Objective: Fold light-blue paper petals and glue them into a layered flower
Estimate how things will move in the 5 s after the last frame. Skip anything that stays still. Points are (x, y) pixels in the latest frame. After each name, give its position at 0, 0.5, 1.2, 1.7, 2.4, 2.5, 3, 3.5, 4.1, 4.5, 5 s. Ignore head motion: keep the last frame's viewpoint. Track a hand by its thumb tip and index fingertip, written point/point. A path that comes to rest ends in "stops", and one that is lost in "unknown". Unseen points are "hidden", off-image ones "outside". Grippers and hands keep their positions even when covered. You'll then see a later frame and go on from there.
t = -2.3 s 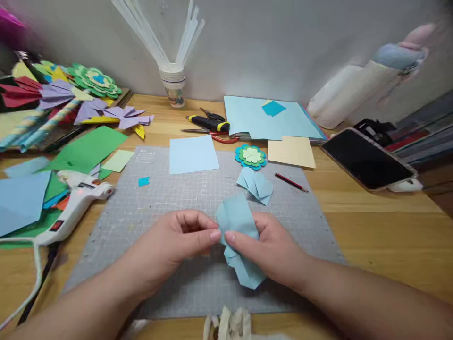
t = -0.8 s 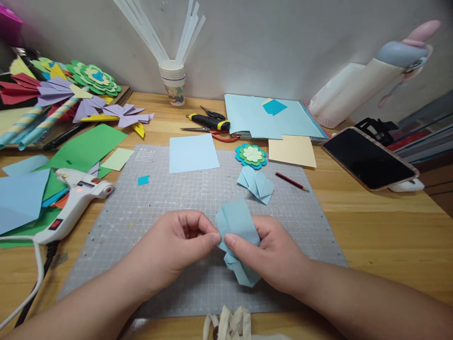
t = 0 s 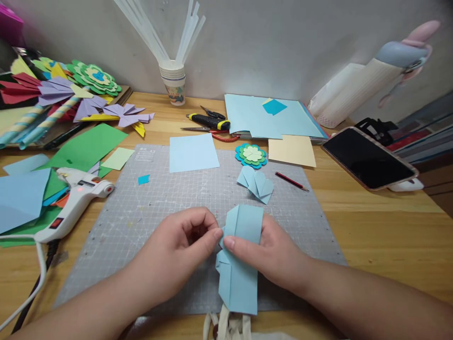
light-blue folded origami paper: (239, 257) (240, 246) (241, 243) (243, 244) (242, 248) (241, 249) (240, 247) (241, 246) (240, 256) stops
left hand: (226, 228)/(215, 246) (224, 236)/(216, 243) (224, 223)/(223, 233) (229, 227)/(222, 236) (231, 235)/(222, 238) (230, 234)/(221, 238) (228, 229)/(223, 235) (229, 229)/(220, 237) (224, 235)/(208, 252) (224, 237)/(205, 258) (222, 238)/(206, 258)
right hand: (220, 241)/(231, 247) (222, 239)/(235, 251) (225, 228)/(231, 237) (226, 232)/(236, 245) (225, 236)/(235, 250) (224, 236)/(233, 250) (226, 233)/(227, 248) (225, 233)/(232, 247) (224, 240)/(229, 251) (224, 246)/(228, 255) (221, 250)/(232, 257)

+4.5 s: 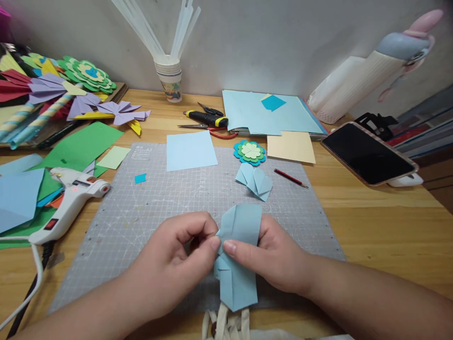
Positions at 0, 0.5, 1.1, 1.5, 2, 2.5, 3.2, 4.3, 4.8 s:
light-blue folded origami paper: (238, 255) (238, 256) (248, 247) (226, 223) (222, 238) (218, 241) (217, 212) (228, 207) (219, 204)
left hand: (221, 236)/(203, 257) (220, 237)/(203, 258) (212, 223)/(215, 200) (205, 215)/(197, 218) (216, 225)/(210, 233) (214, 221)/(210, 221) (197, 234)/(206, 239) (221, 223)/(210, 238) (226, 224)/(220, 235)
right hand: (222, 245)/(226, 254) (218, 249)/(230, 256) (232, 237)/(239, 256) (260, 183)/(251, 198) (223, 229)/(228, 235) (226, 235)/(229, 242) (251, 221)/(255, 220) (220, 239)/(224, 231) (219, 234)/(219, 223)

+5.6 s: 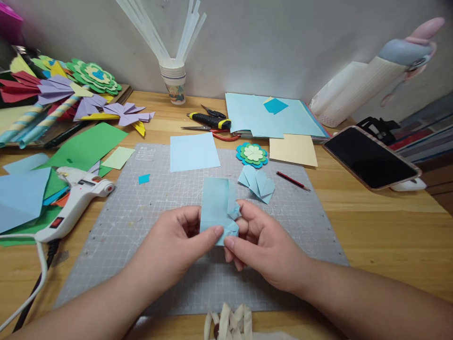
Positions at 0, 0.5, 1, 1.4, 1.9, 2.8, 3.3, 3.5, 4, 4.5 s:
light-blue folded origami paper: (219, 210) (213, 214) (211, 212) (211, 213) (216, 208) (224, 199) (224, 226) (207, 230) (226, 239) (224, 242)
left hand: (228, 229)/(227, 238) (229, 235)/(228, 239) (227, 227)/(224, 236) (226, 229)/(223, 237) (237, 234)/(231, 238) (203, 218)/(198, 213) (215, 235)/(228, 240) (203, 213)/(200, 217) (218, 226)/(222, 227) (217, 228)/(221, 237)
right hand: (223, 242)/(222, 226) (221, 237)/(233, 250) (229, 223)/(232, 253) (223, 231)/(233, 259) (231, 227)/(236, 255) (234, 213)/(242, 239) (231, 217)/(239, 254) (247, 228)/(254, 240) (233, 234)/(241, 245) (233, 237)/(239, 249)

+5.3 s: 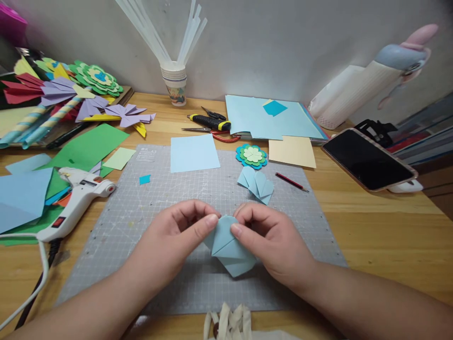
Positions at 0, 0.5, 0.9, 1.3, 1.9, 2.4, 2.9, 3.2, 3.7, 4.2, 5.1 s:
light-blue folded origami paper: (228, 244) (218, 212) (221, 215) (224, 215) (230, 232) (232, 238) (231, 240) (228, 241) (224, 242) (223, 245) (220, 236)
left hand: (219, 216)/(219, 223) (204, 202)/(196, 208) (210, 206)/(205, 195) (210, 221)/(212, 222) (193, 243)/(226, 245) (194, 252)/(218, 250) (197, 246)/(219, 250) (222, 236)/(230, 231) (222, 231)/(218, 235) (222, 235)/(221, 238) (221, 233)/(228, 240)
right hand: (231, 227)/(241, 237) (246, 207)/(246, 199) (239, 211)/(242, 215) (241, 214)/(242, 216) (258, 231)/(250, 240) (261, 236)/(250, 245) (258, 240)/(250, 248) (238, 239)/(237, 246) (229, 231)/(232, 236) (234, 232)/(236, 233) (234, 231)/(233, 241)

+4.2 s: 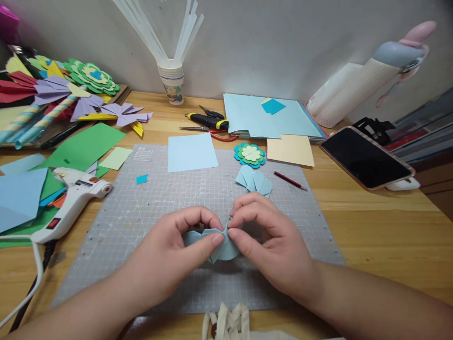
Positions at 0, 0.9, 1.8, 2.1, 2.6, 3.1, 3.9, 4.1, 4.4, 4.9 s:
light-blue folded origami paper: (220, 246) (217, 237) (220, 231) (221, 230) (226, 235) (223, 234) (219, 206) (221, 214) (220, 216) (218, 219)
left hand: (220, 235)/(218, 238) (218, 233)/(225, 240) (215, 235)/(220, 225) (214, 234)/(221, 226) (215, 240)/(224, 231) (194, 231)/(222, 239) (215, 217)/(202, 226) (217, 221)/(206, 224) (224, 225)/(213, 236) (223, 226)/(205, 229)
right hand: (232, 231)/(233, 233) (232, 231)/(230, 241) (236, 236)/(233, 249) (235, 237)/(235, 248) (239, 242)/(238, 262) (235, 211)/(222, 225) (234, 229)/(240, 216) (231, 213)/(229, 228) (225, 219)/(229, 238) (225, 221)/(226, 245)

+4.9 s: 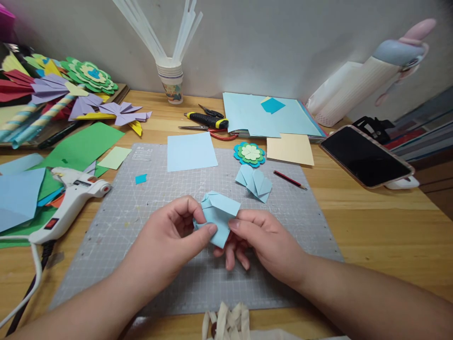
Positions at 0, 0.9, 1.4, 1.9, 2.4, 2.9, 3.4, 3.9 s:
light-blue folded origami paper: (217, 218) (221, 213) (225, 217) (222, 221) (224, 219) (226, 218) (229, 212) (231, 209)
left hand: (223, 225)/(205, 229) (216, 220)/(200, 190) (220, 220)/(212, 231) (225, 224)/(219, 234) (218, 220)/(200, 224) (212, 211)/(205, 226) (224, 216)/(215, 241) (230, 223)/(212, 242)
right hand: (225, 220)/(225, 244) (220, 225)/(219, 236) (220, 229)/(221, 243) (216, 235)/(222, 255) (217, 232)/(220, 249) (219, 232)/(220, 250) (220, 225)/(220, 245) (224, 224)/(224, 242)

